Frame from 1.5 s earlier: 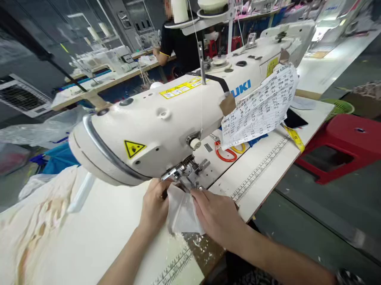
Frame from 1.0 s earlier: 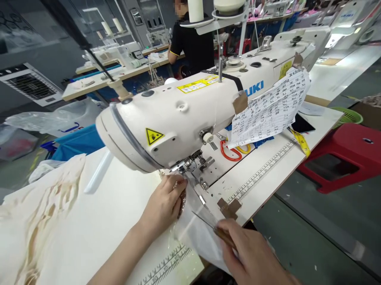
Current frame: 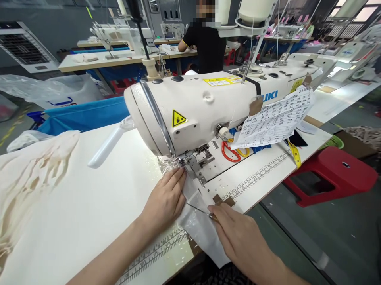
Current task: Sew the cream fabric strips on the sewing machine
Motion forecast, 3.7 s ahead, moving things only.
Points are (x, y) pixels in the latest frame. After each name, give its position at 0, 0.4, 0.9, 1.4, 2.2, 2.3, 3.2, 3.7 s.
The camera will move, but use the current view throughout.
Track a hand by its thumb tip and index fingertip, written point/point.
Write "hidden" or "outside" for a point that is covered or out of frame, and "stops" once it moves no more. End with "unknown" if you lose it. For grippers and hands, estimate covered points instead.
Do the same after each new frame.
wooden-handled awl: (210, 215) (208, 207) (201, 205) (194, 196) (201, 203) (207, 204) (224, 200) (212, 208)
sheer cream fabric piece: (200, 223) (201, 214) (198, 205) (192, 196) (190, 191) (190, 190) (173, 171) (166, 163)
left hand: (183, 190)/(188, 172) (183, 189)/(188, 170) (186, 199)/(193, 177) (183, 189)/(188, 174) (188, 192)/(190, 177) (186, 192)/(190, 177) (190, 197)/(193, 179) (189, 190)/(189, 174)
right hand: (222, 218)/(208, 213) (219, 213)/(208, 208) (211, 211)/(201, 201) (206, 203)/(198, 198) (205, 208)/(197, 202) (212, 208)/(202, 202) (224, 202)/(216, 198) (209, 210)/(197, 202)

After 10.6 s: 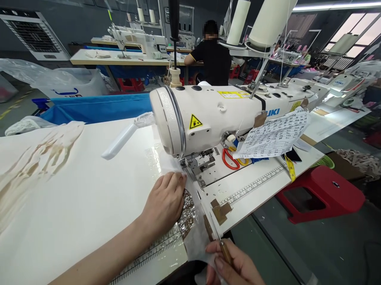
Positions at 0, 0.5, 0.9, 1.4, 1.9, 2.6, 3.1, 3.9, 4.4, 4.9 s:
wooden-handled awl: hidden (226, 241) (222, 236) (214, 218) (196, 255) (201, 184) (200, 184) (198, 198) hidden hidden
sheer cream fabric piece: (198, 230) (201, 222) (199, 217) (198, 208) (185, 211) (187, 193) (184, 193) (189, 199) (207, 228) (210, 233)
left hand: (179, 189)/(185, 175) (182, 184)/(185, 170) (185, 193)/(189, 177) (185, 192)/(189, 177) (177, 175)/(182, 177) (178, 175)/(180, 175) (177, 174)/(179, 173) (178, 179)/(186, 178) (177, 187)/(187, 176) (176, 186)/(188, 176)

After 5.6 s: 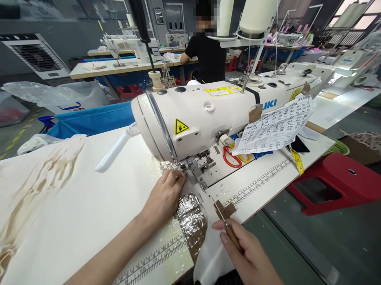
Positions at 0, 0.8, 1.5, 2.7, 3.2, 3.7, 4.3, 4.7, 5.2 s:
wooden-handled awl: (227, 226) (209, 205) (203, 198) hidden hidden hidden hidden hidden hidden
sheer cream fabric piece: (211, 236) (201, 229) (195, 223) (181, 202) (180, 201) (180, 201) (182, 201) (183, 202) (180, 200)
left hand: (175, 184)/(188, 177) (177, 186)/(188, 180) (177, 187)/(187, 178) (177, 175)/(179, 175) (178, 176)/(179, 175) (180, 176)/(180, 176) (178, 174)/(178, 177) (181, 175)/(180, 173) (176, 174)/(176, 177)
right hand: (222, 232)/(214, 229) (208, 209)/(199, 206) (203, 201)/(195, 202) (197, 196)/(193, 190) (196, 195)/(192, 189) (197, 195)/(192, 188) (197, 194)/(192, 188) (196, 194)/(192, 184) (195, 193)/(192, 185)

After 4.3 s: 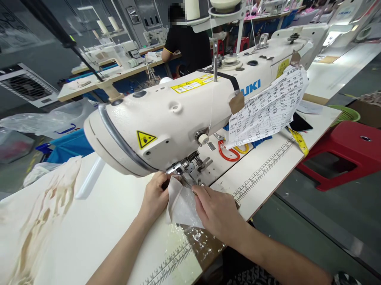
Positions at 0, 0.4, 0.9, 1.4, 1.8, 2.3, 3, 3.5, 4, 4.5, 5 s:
wooden-handled awl: hidden hidden hidden (218, 237) (220, 230) (218, 222) (210, 215) (201, 208) (200, 204) (216, 209) (229, 203)
sheer cream fabric piece: (183, 206) (185, 206) (182, 205) (201, 235) (206, 234) (206, 228) (202, 215) (198, 208) (188, 207) (194, 200) (172, 180)
left hand: (175, 180)/(177, 182) (178, 179)/(178, 177) (174, 179)/(174, 182) (180, 190)/(187, 183) (179, 197)/(190, 182) (184, 198)/(186, 179) (190, 206)/(190, 184) (187, 201)/(189, 183) (172, 192)/(181, 179) (190, 200)/(190, 184) (189, 203)/(192, 186)
right hand: (197, 196)/(193, 190) (197, 196)/(192, 187) (196, 195)/(192, 187) (228, 242)/(216, 241) (234, 229)/(216, 221) (231, 225)/(216, 220) (221, 218)/(210, 213) (214, 212)/(204, 209) (204, 211)/(194, 203) (219, 215)/(208, 210) (229, 207)/(226, 216)

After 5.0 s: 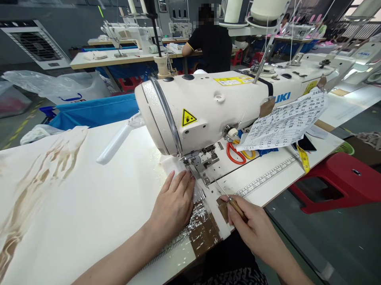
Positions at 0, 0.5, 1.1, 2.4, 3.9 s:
wooden-handled awl: (230, 201) (231, 200) (207, 207) (199, 196) (165, 219)
sheer cream fabric piece: (177, 169) (176, 167) (170, 158) (166, 150) (166, 150)
left hand: (191, 194)/(195, 179) (193, 197)/(196, 179) (191, 187)/(191, 172) (140, 215)/(151, 197) outside
right hand: (230, 204)/(225, 212) (231, 205)/(224, 191) (203, 204)/(195, 198) (201, 214)/(190, 196) (156, 240)/(157, 234)

